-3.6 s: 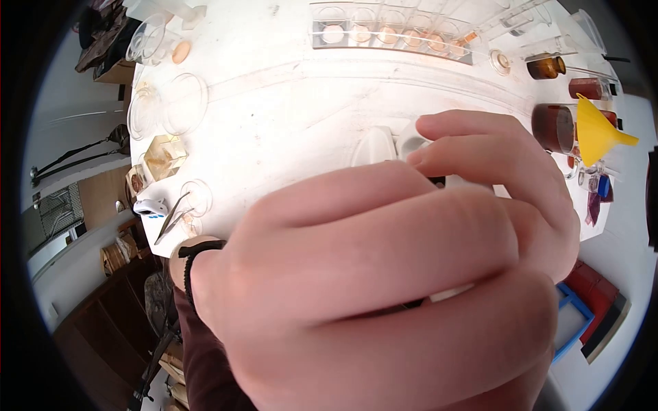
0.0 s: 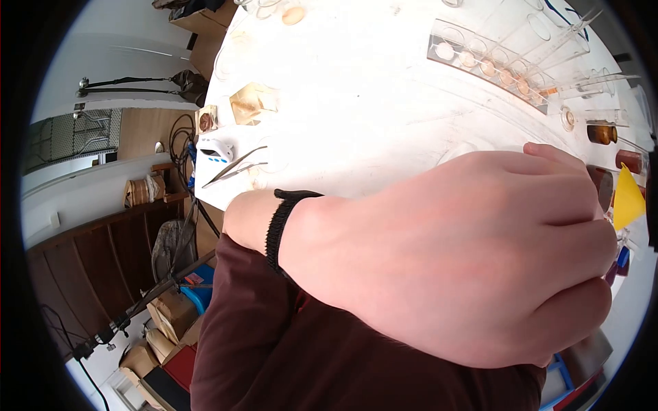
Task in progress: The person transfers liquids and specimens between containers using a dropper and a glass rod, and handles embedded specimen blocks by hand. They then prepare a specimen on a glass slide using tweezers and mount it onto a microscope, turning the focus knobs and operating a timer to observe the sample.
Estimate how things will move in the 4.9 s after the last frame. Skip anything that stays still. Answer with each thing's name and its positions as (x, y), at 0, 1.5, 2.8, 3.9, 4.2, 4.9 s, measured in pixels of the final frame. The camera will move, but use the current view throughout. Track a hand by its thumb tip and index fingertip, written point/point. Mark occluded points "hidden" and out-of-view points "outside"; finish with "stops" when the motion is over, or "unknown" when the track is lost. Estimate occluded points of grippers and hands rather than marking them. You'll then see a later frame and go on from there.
left hand: (546, 311)/(557, 276) (509, 277)/(508, 240) (216, 164)/(216, 135) (219, 166)/(211, 134) (213, 170)/(205, 136) (222, 166)/(204, 136)
right hand: (487, 232)/(531, 187) (432, 261)/(479, 179) (481, 295)/(530, 193) (478, 296)/(527, 194) (480, 294)/(527, 197) (485, 290)/(528, 199)

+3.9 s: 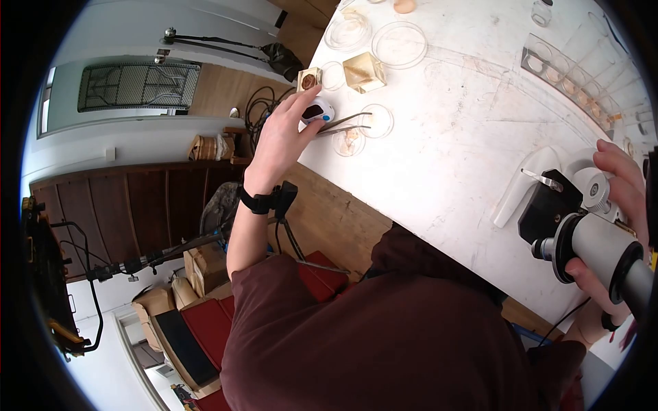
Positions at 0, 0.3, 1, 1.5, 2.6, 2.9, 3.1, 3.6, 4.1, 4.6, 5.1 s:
left hand: (321, 121)/(320, 89) (313, 123)/(312, 90) (321, 123)/(309, 91) (321, 122)/(310, 94) (323, 122)/(316, 88) (319, 124)/(318, 82) (318, 123)/(317, 81) (448, 135)/(461, 55) unknown
right hand: (554, 273)/(600, 178) (556, 270)/(600, 179) (559, 269)/(601, 181) (559, 269)/(601, 182) (569, 272)/(600, 186) (570, 270)/(606, 198) (574, 267)/(607, 197) (575, 263)/(610, 205) (610, 232)/(614, 189) (608, 192)/(605, 180) (597, 210)/(615, 182)

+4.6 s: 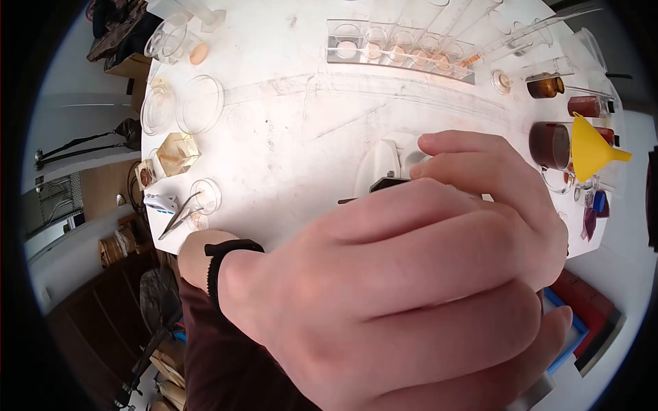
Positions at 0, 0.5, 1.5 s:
left hand: (460, 275)/(496, 261) (464, 263)/(479, 246) (516, 309)/(538, 305)
right hand: (436, 226)/(436, 199) (426, 250)/(452, 201) (437, 267)/(446, 212)

